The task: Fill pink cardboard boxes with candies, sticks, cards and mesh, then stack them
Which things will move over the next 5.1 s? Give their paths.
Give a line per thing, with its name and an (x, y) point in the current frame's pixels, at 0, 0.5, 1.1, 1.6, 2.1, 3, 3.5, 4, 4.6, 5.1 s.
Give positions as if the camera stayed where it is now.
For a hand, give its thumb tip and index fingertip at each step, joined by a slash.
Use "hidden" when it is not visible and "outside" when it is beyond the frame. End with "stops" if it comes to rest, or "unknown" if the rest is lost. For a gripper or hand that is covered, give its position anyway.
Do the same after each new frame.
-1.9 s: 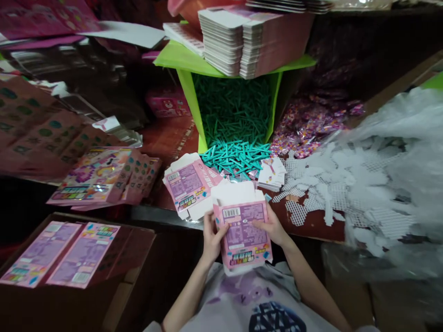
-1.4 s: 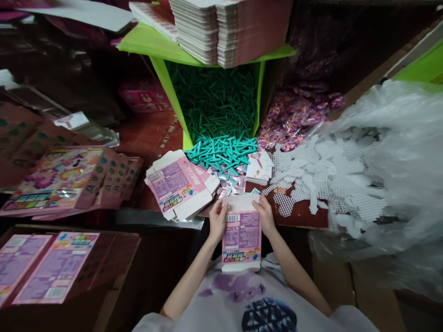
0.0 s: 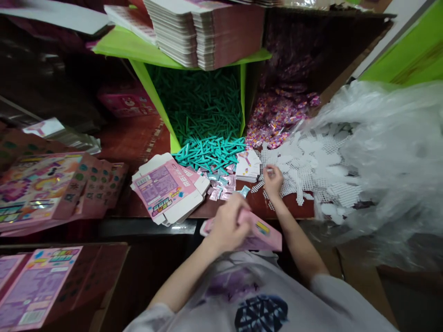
white card with pink print: (248, 162) (259, 154) hidden hidden hidden hidden hidden hidden hidden hidden
white plastic mesh piece: hidden hidden (274, 166) (275, 152) (267, 150) (294, 162) (281, 205) (255, 200) hidden hidden
bag of colorful candies: hidden hidden hidden hidden (274, 131) (288, 136) (251, 186) (219, 177) (262, 190) (264, 205)
teal stick with small sachet: hidden hidden hidden hidden (212, 152) (249, 200) hidden hidden hidden hidden
left hand: (251, 219)/(253, 213) (281, 268)/(275, 270) (231, 197)/(235, 191) (229, 165)/(232, 166) (215, 152)/(217, 151) (252, 194)/(252, 192) (243, 187)/(243, 181) (209, 184)/(202, 179) (253, 187)/(258, 183) (262, 199)/(271, 197)
right hand: (263, 171)/(264, 168) (265, 163)/(266, 162) (276, 174)/(276, 167) (282, 148)/(285, 142) (267, 139)/(268, 143) (311, 131)/(309, 134) (265, 172)/(265, 174) (263, 195)/(264, 191) (285, 205)/(284, 201) (283, 203)/(281, 202)

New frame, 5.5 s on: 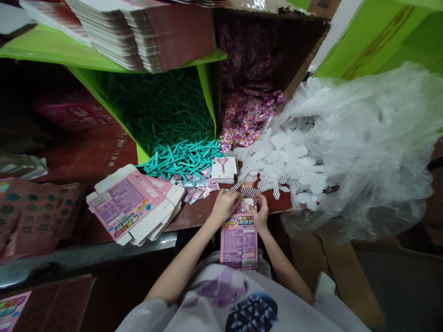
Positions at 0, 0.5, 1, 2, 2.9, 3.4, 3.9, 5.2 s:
pink cardboard box: (239, 239) (239, 240) (239, 243) (226, 239) (224, 239) (224, 241) (224, 240) (227, 243)
bag of colorful candies: (242, 207) (241, 206) (235, 210) (223, 219) (211, 219) (219, 223) (219, 221) (219, 229)
left hand: (241, 199)/(242, 196) (239, 199)/(242, 197) (244, 211)/(243, 214) (207, 219)/(204, 211) (197, 216)/(200, 219) (213, 216)/(217, 224) (209, 220)/(199, 205) (224, 241)/(214, 219)
right hand: (252, 204)/(256, 197) (256, 205)/(255, 202) (245, 212)/(247, 219) (229, 214)/(233, 209) (228, 218)/(228, 208) (223, 217)/(225, 210) (222, 215)/(225, 209) (225, 220)/(227, 225)

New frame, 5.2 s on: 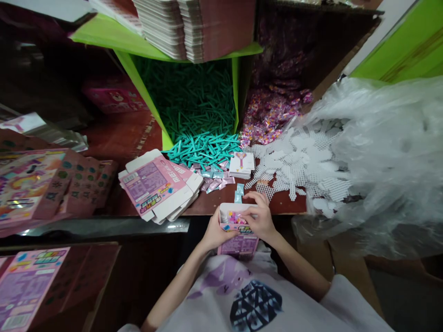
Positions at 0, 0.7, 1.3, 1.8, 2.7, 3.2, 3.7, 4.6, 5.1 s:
pink cardboard box: (238, 234) (239, 231) (237, 231) (237, 230) (236, 233) (215, 242) outside outside outside
pink cardboard box: (155, 184) (155, 184) (155, 184) (155, 184) (155, 184) (155, 184) (155, 184) (200, 201) (205, 211)
bag of colorful candies: (236, 219) (254, 204) (243, 220) (239, 214) hidden hidden hidden hidden hidden
left hand: (239, 231)/(230, 209) (239, 239)/(229, 209) (223, 213)/(229, 205) (223, 212)/(225, 208) (227, 213)/(227, 212) (195, 249)/(191, 233) outside (180, 248)/(179, 226) (174, 201)/(178, 197)
right hand: (242, 211)/(244, 216) (266, 208)/(266, 211) (242, 224)/(244, 222) (249, 213)/(245, 204) (245, 213)/(246, 214) (252, 215)/(242, 203) (235, 209)/(228, 206) (206, 208)/(207, 199) (211, 232)/(206, 222)

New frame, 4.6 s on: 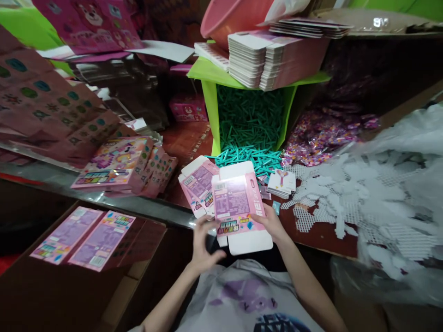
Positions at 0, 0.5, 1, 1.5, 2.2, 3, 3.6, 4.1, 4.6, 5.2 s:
pink cardboard box: (239, 207) (242, 219) (261, 242) (259, 242) (259, 248) (265, 259) (265, 234) (279, 247) stops
white card with pink print: hidden hidden hidden hidden (285, 178) (285, 178) (290, 179) (291, 180) (292, 211) hidden
left hand: (224, 247)/(224, 226) (222, 202)/(224, 199) (245, 221)/(238, 201) (248, 208)/(249, 200) (255, 211)/(254, 216) (259, 235)/(260, 235) (310, 301)/(306, 284) (309, 310)/(306, 305) (252, 198)/(255, 188) (252, 174)/(253, 175)
right hand: (249, 217)/(248, 208) (251, 243)/(246, 231) (277, 228)/(275, 214) (281, 208)/(277, 204) (277, 210)/(274, 218) (283, 242)/(283, 244) (299, 184)/(300, 185) (303, 183)/(299, 184) (306, 212)/(302, 210) (307, 195)/(298, 183)

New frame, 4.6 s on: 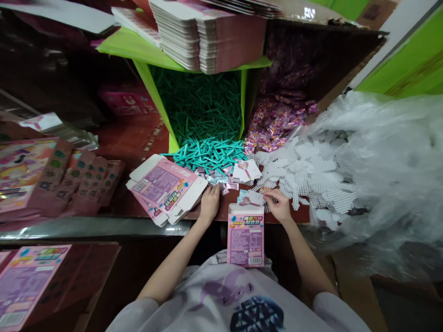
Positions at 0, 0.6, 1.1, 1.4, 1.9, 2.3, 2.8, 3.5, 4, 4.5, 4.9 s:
white plastic mesh piece: hidden (266, 161) (275, 134) (261, 134) (263, 132) (257, 138) (269, 146) (264, 192) (256, 202) hidden hidden
bag of colorful candies: hidden hidden hidden hidden hidden (253, 141) (257, 147) (225, 190) (230, 187) (239, 206) (242, 210)
teal stick with small sachet: hidden hidden (208, 162) (209, 160) (239, 194) (234, 192) hidden hidden hidden hidden hidden
left hand: (217, 192)/(219, 182) (215, 168)/(216, 169) (212, 162)/(215, 163) (213, 163)/(213, 163) (239, 193)/(237, 191) (228, 191)/(223, 189) (248, 210)/(248, 210) (224, 193)/(217, 187) (227, 189)/(221, 188) (235, 209)/(236, 199) (237, 207)/(240, 201)
right hand: (265, 196)/(262, 195) (268, 180)/(259, 171) (273, 137)/(271, 138) (252, 138)/(261, 138) (258, 134)/(264, 134) (249, 147)/(257, 142) (261, 144)/(263, 145) (277, 185)/(259, 175) (261, 197)/(263, 187) (257, 205)/(256, 210) (256, 205)/(260, 214)

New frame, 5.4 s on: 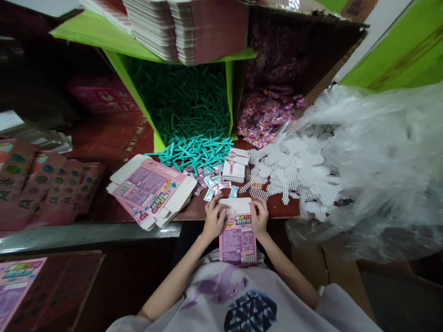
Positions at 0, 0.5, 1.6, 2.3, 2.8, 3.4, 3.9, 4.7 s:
pink cardboard box: (237, 234) (230, 236) (229, 245) (226, 250) outside outside stops
pink cardboard box: (148, 189) (148, 189) (148, 189) (148, 189) (148, 189) (148, 189) (175, 225) (194, 212)
left hand: (226, 209)/(229, 209) (216, 216)/(213, 201) (217, 217)/(220, 219) (218, 235)/(217, 231) outside (128, 215)/(107, 210) (141, 238)/(134, 236) (158, 219)/(173, 209)
right hand: (251, 205)/(250, 205) (246, 207)/(241, 195) (240, 217)/(238, 215) (239, 229)/(237, 228) (230, 220)/(222, 215) (199, 214)/(196, 212) (205, 210)/(207, 200) (204, 221)/(207, 211)

